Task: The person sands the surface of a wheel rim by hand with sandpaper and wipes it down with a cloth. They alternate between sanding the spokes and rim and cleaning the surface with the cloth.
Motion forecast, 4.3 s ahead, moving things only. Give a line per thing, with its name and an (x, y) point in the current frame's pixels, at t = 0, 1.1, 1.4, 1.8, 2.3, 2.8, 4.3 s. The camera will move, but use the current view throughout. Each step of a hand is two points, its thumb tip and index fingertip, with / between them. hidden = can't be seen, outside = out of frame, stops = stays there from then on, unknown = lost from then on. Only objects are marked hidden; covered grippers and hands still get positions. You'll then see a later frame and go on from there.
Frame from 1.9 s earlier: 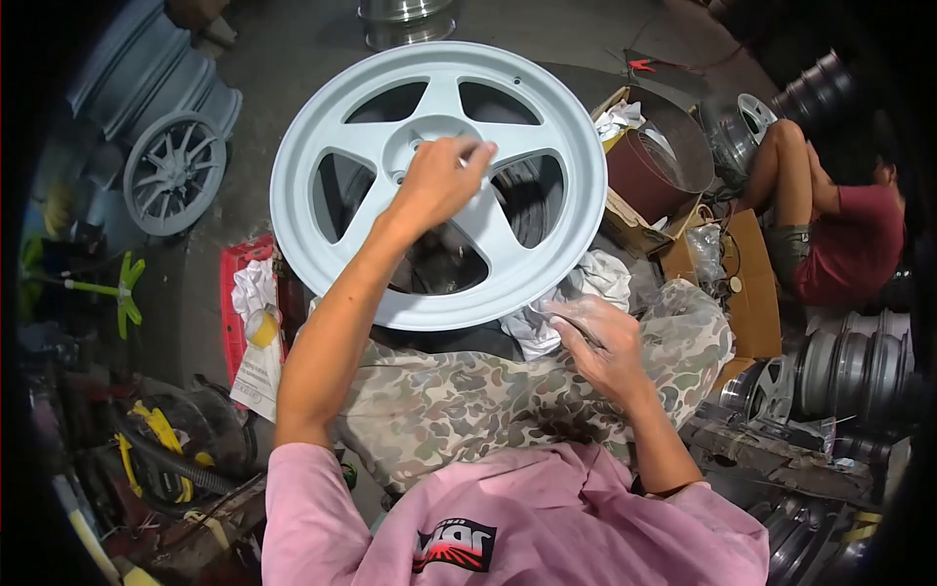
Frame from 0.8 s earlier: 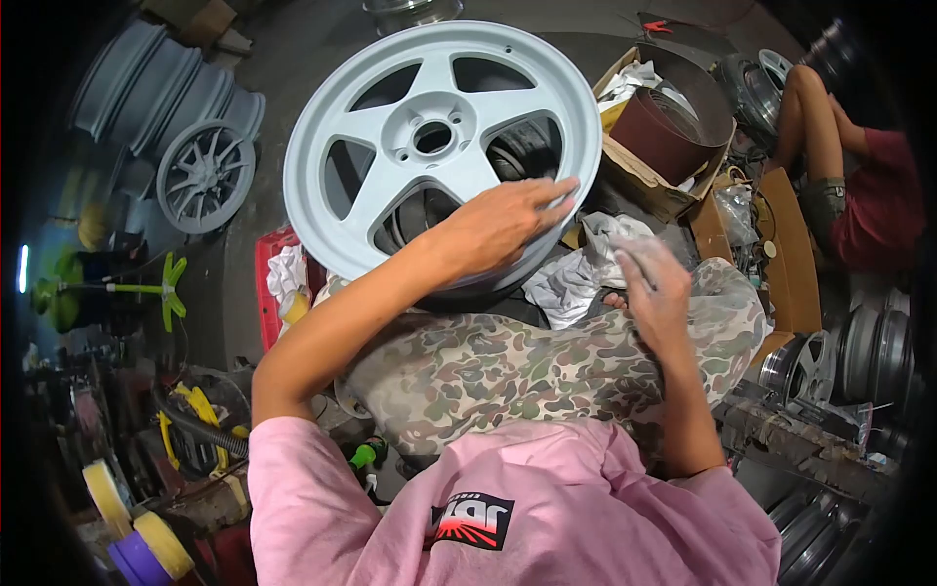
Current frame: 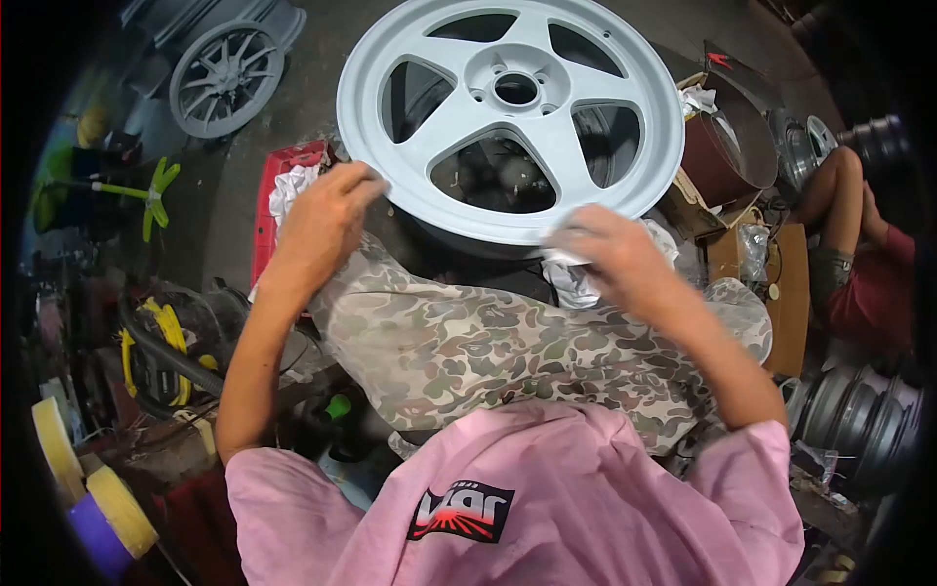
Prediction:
pale sanding sponge pad: (564, 249) (574, 212) (434, 178) (590, 216) (376, 48) (366, 45) (363, 134)
left hand: (353, 210)/(381, 187) (353, 85)/(348, 74) (335, 88)/(328, 88) (308, 106)/(308, 107) (312, 100)/(307, 109) (313, 91)/(309, 102) (350, 134)/(333, 153)
right hand: (588, 262)/(555, 241) (586, 226)/(572, 220) (440, 189)/(430, 183) (599, 231)/(573, 221) (368, 54)/(374, 44) (372, 52)/(369, 43) (386, 153)/(359, 139)

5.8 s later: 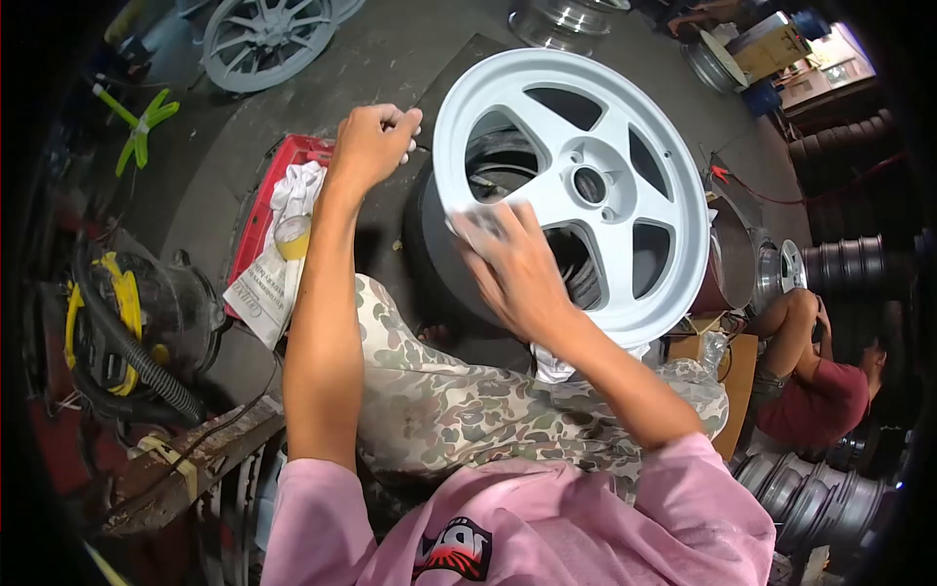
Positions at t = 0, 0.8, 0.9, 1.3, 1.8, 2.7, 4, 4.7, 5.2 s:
pale sanding sponge pad: (471, 227) (687, 300) (694, 288) (698, 207) (617, 91) (542, 62) (562, 75) (489, 101) (645, 303)
left hand: (416, 113)/(408, 134) (441, 106)/(420, 119) (444, 102)/(421, 115) (454, 97)/(432, 98) (462, 105)/(437, 101) (456, 114)/(437, 99) (452, 72)/(442, 99) (436, 61)/(436, 89) (463, 59)/(453, 69)
right hand: (474, 252)/(458, 217) (678, 315)/(685, 294) (683, 302)/(692, 281) (693, 216)/(693, 206) (619, 99)/(618, 81) (550, 79)/(538, 58) (558, 85)/(553, 74) (494, 110)/(482, 98) (631, 316)/(623, 319)

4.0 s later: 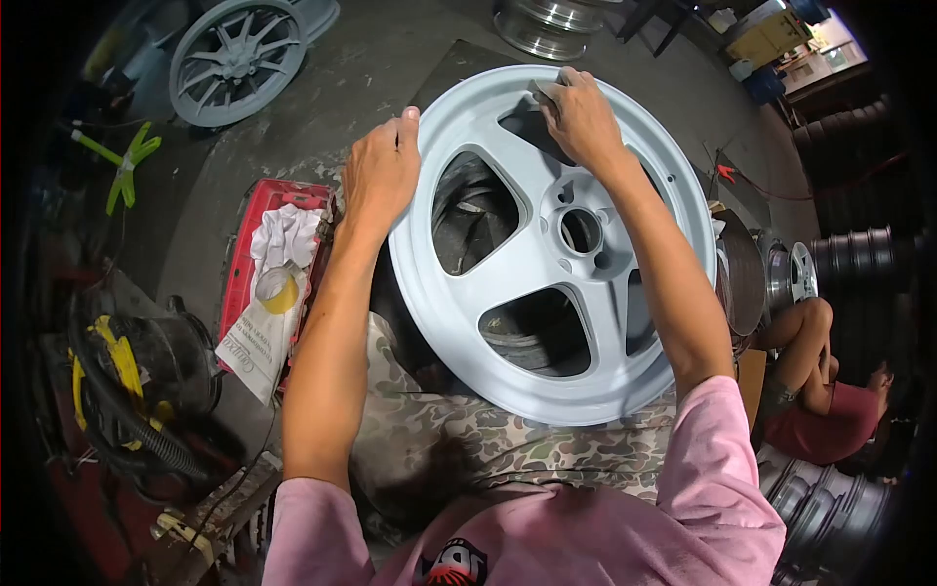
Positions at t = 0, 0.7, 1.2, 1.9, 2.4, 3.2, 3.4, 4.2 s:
pale sanding sponge pad: (545, 92) (461, 134) (636, 376) (600, 441) (609, 428) (601, 428) (600, 426) (606, 421)
left hand: (412, 110)/(407, 139) (392, 100)/(400, 127) (418, 99)/(413, 107) (561, 266)/(564, 206) (567, 240)/(563, 200) (572, 252)/(568, 242) (576, 241)/(566, 206) (674, 260)/(690, 246)
right hand: (541, 105)/(534, 92) (468, 145)/(453, 131) (618, 394)/(611, 389) (601, 446)/(593, 441) (616, 424)/(604, 425) (600, 434)/(602, 424) (600, 432)/(603, 420) (601, 425)/(602, 420)

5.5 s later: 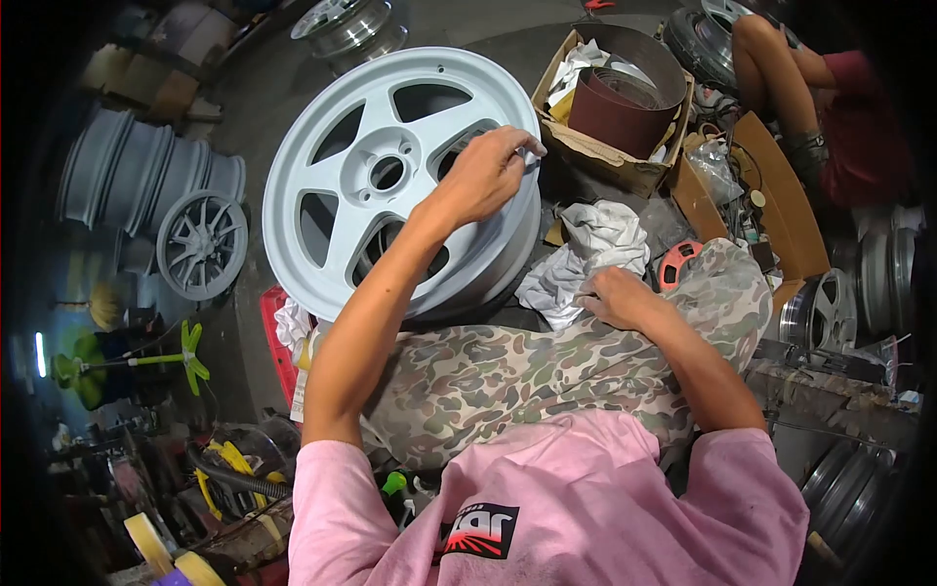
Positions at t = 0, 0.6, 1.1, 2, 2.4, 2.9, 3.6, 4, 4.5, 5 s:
pale sanding sponge pad: (584, 297) (583, 294) (583, 297) (557, 184) (548, 158) (579, 171) hidden hidden hidden hidden
crumpled white cloth: (590, 255) (590, 255) (590, 255) (590, 255) (590, 255) (590, 255) (589, 254) (596, 267) (582, 278) (576, 275)
left hand: (514, 159)/(539, 149) (524, 211)/(538, 169) (432, 311)/(432, 281) (484, 293)/(496, 262) (461, 295)/(459, 266) (491, 253)/(495, 227) (445, 186)/(443, 182) (448, 190)/(446, 185) (433, 192)/(429, 186) (437, 188)/(435, 184)
right hand: (582, 303)/(586, 296) (578, 302)/(583, 295) (579, 305)/(585, 297) (572, 216)/(551, 184) (572, 180)/(539, 154) (579, 168)/(582, 171) (599, 247)/(605, 230) (562, 323)/(571, 311) (592, 233)/(602, 232) (573, 217)/(585, 208)

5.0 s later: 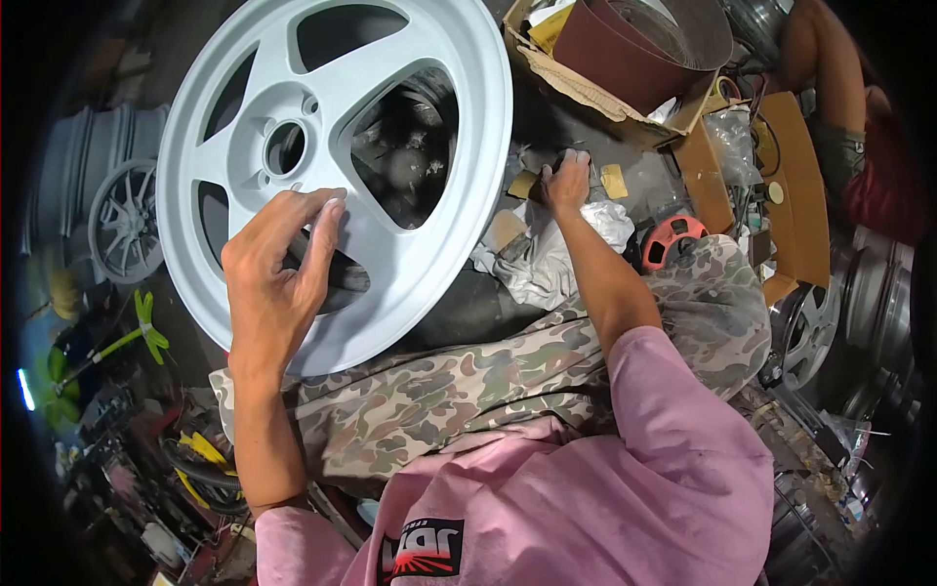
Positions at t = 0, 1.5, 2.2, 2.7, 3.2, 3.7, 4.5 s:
grey sandpaper piece: hidden (560, 190) (560, 190) (604, 167) (537, 237) (471, 284) (485, 268)
left hand: (333, 209)/(331, 198) (364, 219)/(360, 207) (325, 247)/(318, 236) (326, 262)/(320, 245) (402, 279)/(396, 251) (459, 318)/(459, 304) (466, 299)/(454, 281)
right hand: (546, 164)/(564, 155) (572, 211)/(600, 204) (599, 201)/(608, 201) (618, 159)/(615, 166) (597, 185)/(597, 188) (513, 221)/(514, 167) (525, 233)/(524, 173)

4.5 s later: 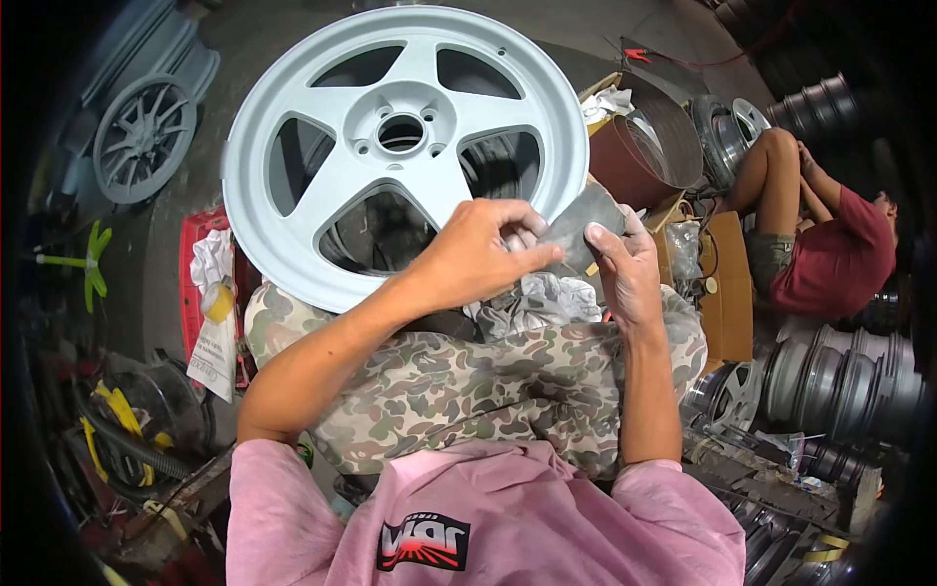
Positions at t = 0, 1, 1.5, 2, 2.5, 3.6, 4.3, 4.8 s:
grey sandpaper piece: (580, 230) (593, 241) (605, 178) (603, 182) (599, 159) (596, 167) (595, 173) (598, 151)
left hand: (551, 255)/(535, 250) (550, 237)/(540, 243) (530, 286)/(528, 241) stops
right hand: (595, 224)/(593, 199) (581, 225)/(582, 221) (591, 161)/(598, 167) (591, 162)/(595, 168) (587, 148)/(607, 150) (585, 151)/(609, 145) (584, 158)/(613, 149) (588, 139)/(609, 132)

